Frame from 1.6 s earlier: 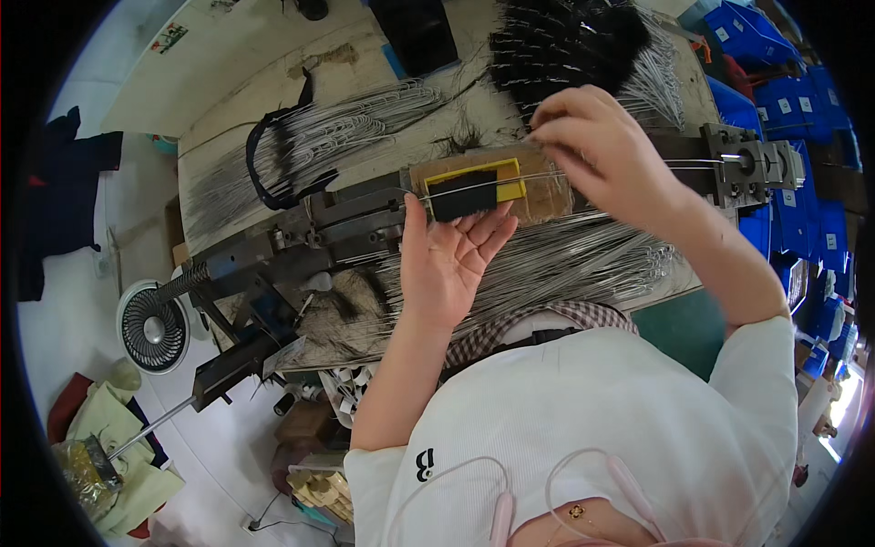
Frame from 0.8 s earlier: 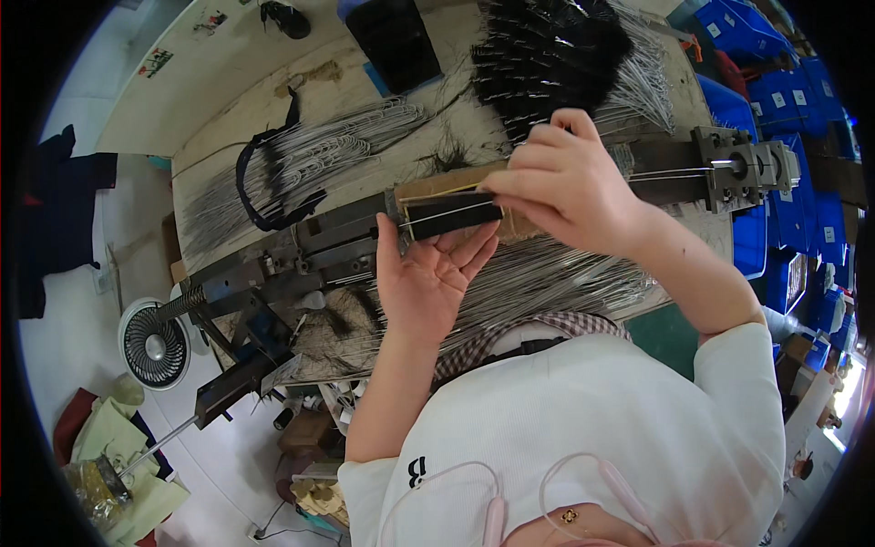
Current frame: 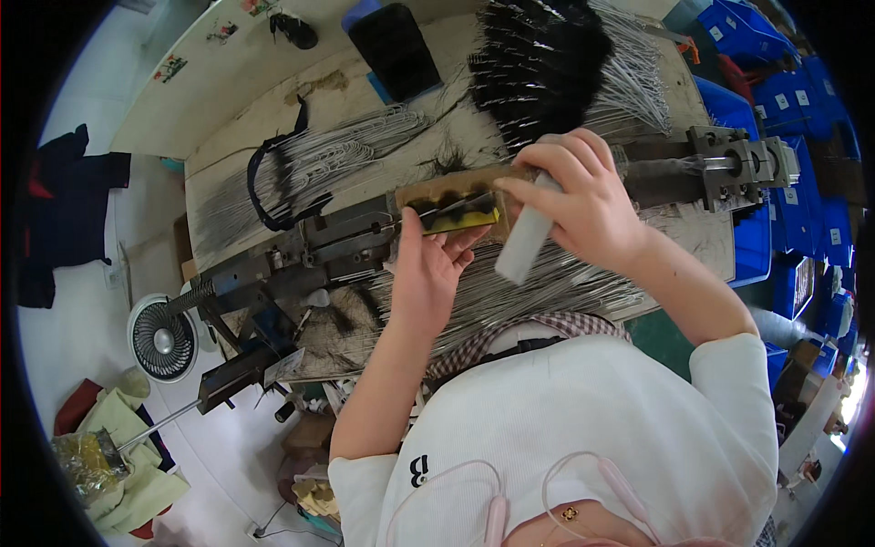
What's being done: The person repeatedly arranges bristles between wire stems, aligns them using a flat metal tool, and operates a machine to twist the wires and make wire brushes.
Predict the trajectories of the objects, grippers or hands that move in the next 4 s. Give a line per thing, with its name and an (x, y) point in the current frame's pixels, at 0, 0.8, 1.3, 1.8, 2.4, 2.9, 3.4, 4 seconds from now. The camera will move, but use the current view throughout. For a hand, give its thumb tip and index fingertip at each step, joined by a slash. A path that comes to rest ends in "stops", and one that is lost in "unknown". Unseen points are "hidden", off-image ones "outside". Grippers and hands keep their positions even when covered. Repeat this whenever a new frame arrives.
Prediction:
flat metal tool: (528, 232) (621, 231) (712, 205) (659, 199) (556, 195) (625, 91) (800, 119) (422, 256)
yellow bristle tray: (455, 213) (473, 218) (473, 218) (473, 218) (473, 218) (473, 218) (473, 218) hidden
white-wrapped clamp lever: hidden (450, 255) (450, 255) (450, 255) (463, 247) (389, 287) (395, 255) (410, 270)
wire brush stem: (643, 168) (643, 168) (643, 168) (643, 168) (590, 175) (612, 47) hidden hidden
wire brush stem: hidden hidden (628, 223) (420, 130) (648, 289) (386, 140) (642, 183) (532, 194)
bunch of black bristles: (451, 212) (494, 194) (494, 194) (494, 194) (493, 193) (576, 13) hidden hidden
left hand: (406, 206)/(460, 198) (267, 403)/(279, 402) (307, 347)/(317, 332) (407, 291)/(422, 293) (508, 284)/(501, 245) (377, 309)/(367, 289) (521, 238)/(504, 234) (406, 279)/(396, 261)
right hand: (537, 208)/(513, 183) (635, 242)/(631, 224) (698, 207)/(697, 200) (635, 194)/(608, 180) (555, 193)/(545, 170) (637, 79)/(627, 48) (764, 86)/(744, 52) (442, 232)/(421, 221)

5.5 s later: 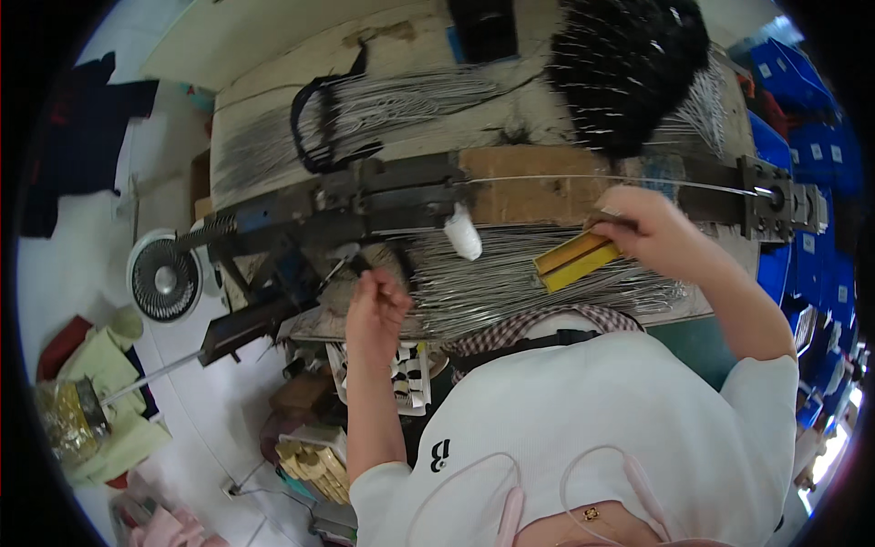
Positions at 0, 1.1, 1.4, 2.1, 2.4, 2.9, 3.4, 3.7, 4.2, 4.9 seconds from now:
flat metal tool: (611, 219) (565, 138) (520, 177) (520, 195) (528, 169) (575, 207) (715, 238) (671, 251) (675, 246) (735, 215)
yellow bristle tray: (576, 260) (531, 175) (532, 176) (530, 170) (530, 174) (537, 173) (551, 193) stops
black machine crank handle: (293, 368) (293, 368) (293, 368) (293, 368) (293, 368) (293, 368) (293, 368) (291, 364) (275, 377) (292, 371)
wire brush stem: hidden hidden hidden hidden hidden hidden hidden hidden (600, 253) (469, 89)
bunch of black bristles: (361, 265) (526, 181) (534, 177) (536, 170) (539, 176) (550, 176) (586, 174) stops
left hand: (350, 271)/(372, 272) (451, 176)/(527, 174) (449, 176)/(529, 169) (450, 180)/(529, 173) (451, 171)/(527, 164) (470, 162)/(531, 164) (499, 223)/(511, 215) (295, 334)/(303, 328) (267, 354)/(281, 355) (488, 279)/(498, 275)
right hand: (602, 230)/(596, 216) (606, 153)/(595, 128) (584, 190)/(567, 170) (579, 201)/(565, 185) (594, 186)/(579, 168) (602, 189)/(592, 174) (685, 239)/(673, 218) (669, 256)/(668, 239) (669, 255)/(675, 244) (743, 199)/(664, 174)

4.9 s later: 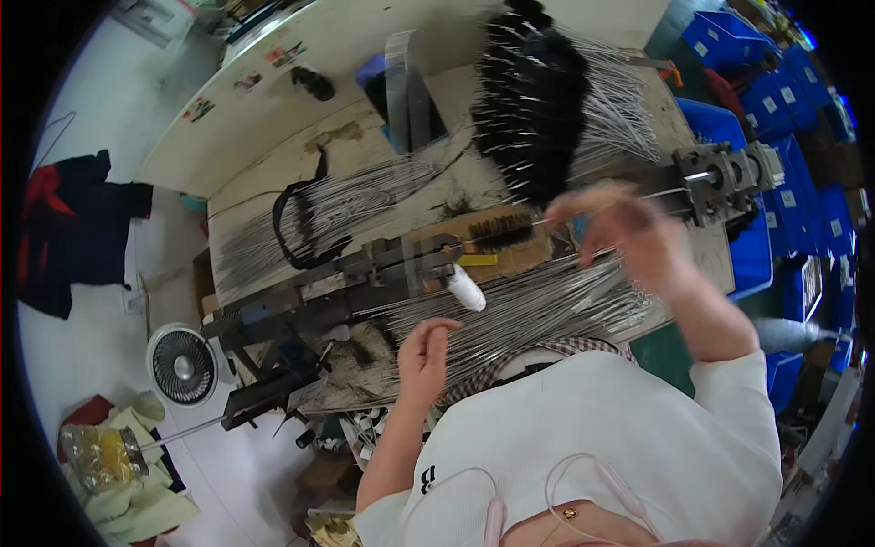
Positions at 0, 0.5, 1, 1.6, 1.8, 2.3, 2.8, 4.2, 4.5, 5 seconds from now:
flat metal tool: (632, 216) (568, 222) (603, 176) (834, 178) (588, 256) (444, 280) (449, 293) (506, 175) (506, 214) (452, 280)
yellow bristle tray: (477, 257) (477, 257) (477, 257) (477, 257) (477, 257) (477, 257) (477, 257) (467, 208) (471, 239) (455, 244)
white-wrapped clamp lever: (466, 289) (484, 279) (376, 319) (430, 283) (435, 289) (444, 299) (431, 287) (444, 297) stops
wire brush stem: (550, 220) (570, 212) (575, 91) hidden hidden hidden hidden hidden hidden hidden
wire brush stem: (405, 178) (594, 309) (197, 195) (613, 216) (556, 244) (561, 217) (558, 215) (578, 210) stops
bunch of black bristles: (500, 230) (501, 230) (539, 64) hidden hidden hidden hidden hidden hidden hidden
left hand: (451, 334)/(463, 329) (520, 316)/(516, 276) (351, 342)/(349, 325) (554, 257)/(538, 258) (479, 284)/(467, 280) (424, 294)/(416, 279) (458, 294)/(429, 273) (541, 229)/(551, 245) (451, 254)/(485, 267) (399, 256)/(463, 236)
right hand: (626, 200)/(562, 206) (539, 231)/(539, 232) (611, 164)/(595, 131) (825, 148)/(794, 113) (595, 240)/(569, 213) (464, 263)/(447, 252) (461, 265)/(445, 252) (513, 203)/(494, 193) (501, 223)/(488, 214) (512, 261)/(484, 251)

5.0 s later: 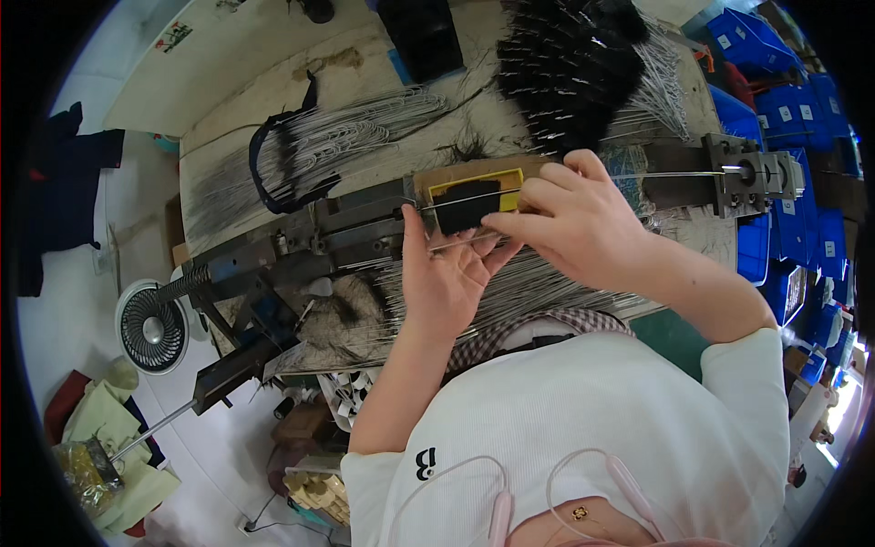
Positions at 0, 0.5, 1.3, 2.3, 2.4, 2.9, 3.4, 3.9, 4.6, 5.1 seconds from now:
flat metal tool: (465, 241) (473, 197) (533, 220) (634, 235) (629, 232) (643, 225) (837, 243) (548, 230) (658, 99) (709, 200)
yellow bristle tray: (476, 198) (471, 195) (473, 193) (496, 212) stops
white-wrapped clamp lever: (438, 250) (438, 250) (438, 250) (438, 250) (438, 250) (438, 250) (438, 250) (497, 243) (431, 268) (458, 251)
wire brush stem: (629, 176) (629, 176) (629, 176) (629, 176) (629, 176) (629, 176) (629, 176) (629, 176) (636, 48) hidden
wire brush stem: hidden hidden hidden hidden hidden (563, 242) (856, 238) (767, 164) (374, 107) (629, 196)
bunch of black bristles: (466, 205) (475, 198) (475, 197) (529, 187) (529, 187) (529, 187) (529, 187) (529, 187) (605, 18) hidden
left hand: (400, 207)/(479, 188) (396, 208)/(473, 197) (402, 199)/(475, 184) (297, 357)/(306, 344) (287, 376)/(294, 371) (266, 397)/(279, 392) (520, 297)/(517, 289) (502, 294)/(480, 245) (398, 312)/(413, 266) (564, 243)/(553, 240)
right hand: (538, 225)/(509, 211) (549, 193)/(536, 187) (551, 192)/(545, 174) (647, 244)/(643, 226) (642, 241)/(639, 227) (646, 232)/(650, 221) unknown

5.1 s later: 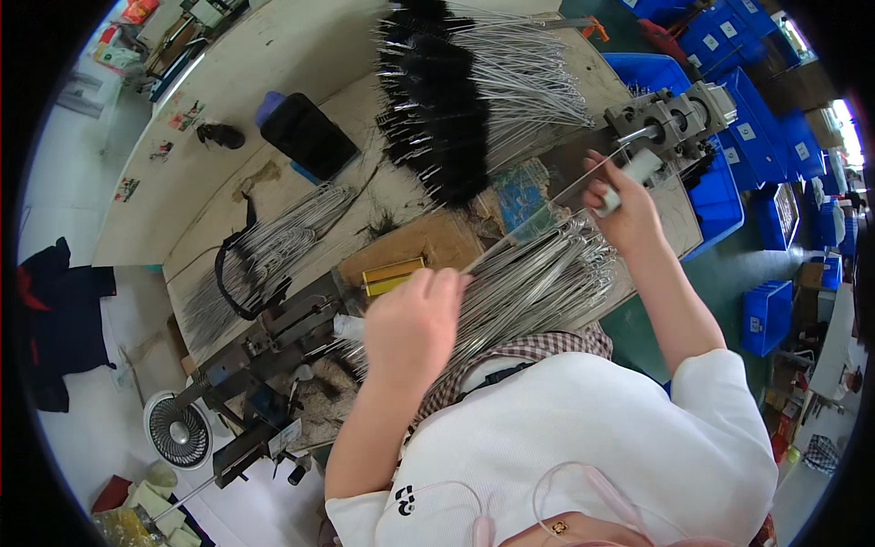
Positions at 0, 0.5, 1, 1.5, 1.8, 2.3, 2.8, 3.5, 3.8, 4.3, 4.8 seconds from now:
flat metal tool: (629, 178) (395, 346) (372, 297) (406, 357) (424, 344) (453, 284) (412, 208) (379, 305) (380, 267) (375, 273) (436, 273)
yellow bristle tray: (394, 276) (394, 276) (394, 276) (394, 276) (394, 276) (426, 322) (368, 241) (369, 278) stops
white-wrapped clamp lever: (350, 328) (350, 328) (357, 341) (371, 321) stops
wire brush stem: (533, 215) (486, 223) (471, 221) (448, 234) stops
bunch of black bristles: hidden hidden hidden hidden hidden (299, 393) (411, 246) (344, 297) stops
left hand: (466, 288)/(453, 289) (359, 336)/(348, 319) (372, 326)/(379, 295) (404, 316)/(363, 297) (385, 339)/(367, 320) (306, 399)/(319, 395) (435, 247)/(455, 255) (325, 299)/(384, 264) (323, 297)/(384, 262) (326, 294)/(386, 259) (321, 289)/(380, 258)
right hand: (618, 160)/(596, 160) (406, 307)/(390, 298) (389, 285)/(365, 279) (413, 330)/(385, 319) (419, 325)/(384, 312) (462, 277)/(446, 270) (423, 216)/(404, 198) (436, 289)/(407, 289) (441, 244)/(415, 244) (431, 250)/(408, 250) (453, 243)/(434, 235)

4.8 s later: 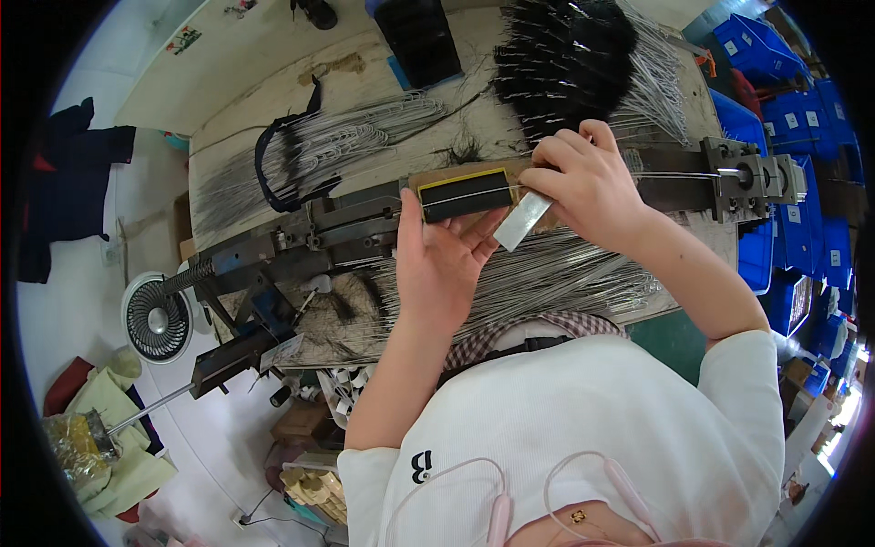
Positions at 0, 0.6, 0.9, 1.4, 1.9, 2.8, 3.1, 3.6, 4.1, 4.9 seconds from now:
flat metal tool: (522, 220) (645, 250) (662, 234) (622, 238) (591, 247) (578, 221) (581, 234) (659, 35) hidden hidden
yellow bristle tray: (465, 193) (476, 213) stops
white-wrapped clamp lever: (425, 253) (425, 253) (425, 253) (425, 253) (425, 253) (376, 271) (433, 245) (423, 250) (410, 255) (410, 255)
black machine crank handle: (280, 395) (280, 395) (272, 373) (280, 397) stops
wire brush stem: (649, 175) (649, 175) (649, 175) (649, 175) (649, 175) (607, 189) (551, 226) (633, 29) hidden hidden
bunch of black bristles: (465, 197) (515, 189) (515, 189) (515, 189) (515, 189) (529, 188) (507, 184) hidden hidden hidden
pile of black wire brushes: (585, 66) (585, 66) (585, 66) (585, 66) (585, 66) (585, 66) (585, 66) (585, 66) (562, 73) (578, 84)
left hand: (399, 194)/(472, 184) (436, 257)/(458, 240) (251, 365)/(271, 344) (275, 373)/(297, 363) (276, 376)/(293, 368) (360, 287)/(351, 271) (509, 296)/(473, 247) (415, 251)/(435, 249) (445, 285)/(462, 280) (441, 273)/(455, 268)
right hand: (547, 196)/(536, 182) (631, 252)/(625, 226) (643, 234)/(630, 219) (642, 244)/(634, 228) (601, 244)/(589, 224) (592, 206)/(575, 184) (561, 241)/(542, 219) (671, 44)/(659, 13) (543, 65)/(567, 4) (658, 230)/(660, 222)

